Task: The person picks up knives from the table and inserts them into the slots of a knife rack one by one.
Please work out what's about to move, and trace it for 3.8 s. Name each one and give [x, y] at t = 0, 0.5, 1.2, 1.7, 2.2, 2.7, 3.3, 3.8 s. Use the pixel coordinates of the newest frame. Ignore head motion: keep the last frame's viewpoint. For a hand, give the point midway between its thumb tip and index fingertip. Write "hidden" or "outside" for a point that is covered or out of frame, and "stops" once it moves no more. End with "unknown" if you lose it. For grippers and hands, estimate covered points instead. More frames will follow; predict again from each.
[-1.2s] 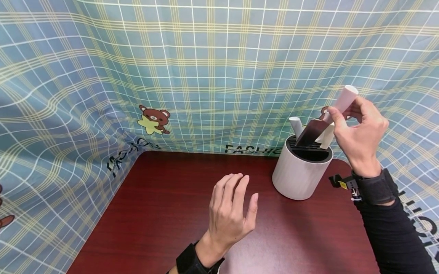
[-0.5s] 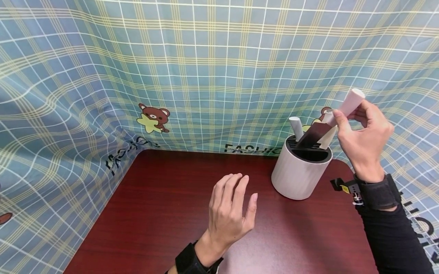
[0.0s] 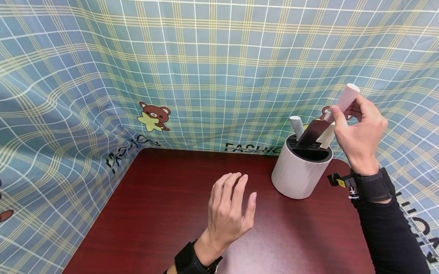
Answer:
knife with pale pink handle: [333, 113] [322, 122] [318, 127] [316, 130] [315, 131] [314, 132] [309, 135] [307, 135]
left hand: [251, 185] [248, 185] [243, 184] [241, 185] [240, 185] [240, 185] [235, 186] [233, 185]
right hand: [340, 101] [328, 111] [320, 120] [317, 129] [315, 130] [314, 133] [310, 134] [311, 134]

